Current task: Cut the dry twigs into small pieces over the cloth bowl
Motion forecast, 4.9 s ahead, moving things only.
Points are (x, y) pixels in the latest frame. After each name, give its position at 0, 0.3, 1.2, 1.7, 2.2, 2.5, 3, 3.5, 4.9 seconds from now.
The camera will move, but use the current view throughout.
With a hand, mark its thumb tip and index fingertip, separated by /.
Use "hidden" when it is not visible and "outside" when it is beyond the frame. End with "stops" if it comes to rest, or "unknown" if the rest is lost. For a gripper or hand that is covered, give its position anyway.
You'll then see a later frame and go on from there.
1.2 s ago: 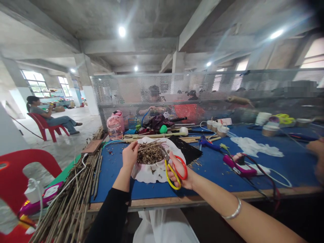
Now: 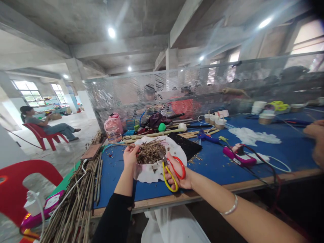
thin dry twig: (145, 146) (145, 147) (145, 149) (145, 150) (146, 150) (146, 151) (146, 151) (146, 152) (148, 155)
left hand: (139, 145)/(135, 145) (139, 145)/(135, 145) (140, 145)/(136, 146) (139, 146)/(137, 146) (141, 146)/(139, 147) (141, 146)/(138, 146) (142, 146)/(141, 147) stops
right hand: (169, 153)/(167, 172) (169, 155)/(169, 171) (167, 155)/(165, 173) (165, 158)/(165, 174) (165, 157)/(161, 174) (166, 158)/(165, 174) (165, 156)/(163, 173) (166, 157)/(162, 175) (168, 176)/(178, 178)

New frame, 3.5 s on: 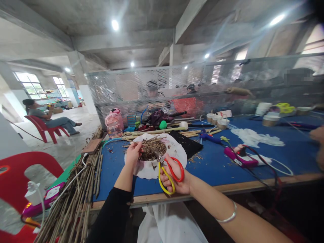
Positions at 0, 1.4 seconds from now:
red and yellow handled scissors: (168, 171) (176, 173)
right hand: (167, 154)/(163, 172) (169, 174)/(178, 175)

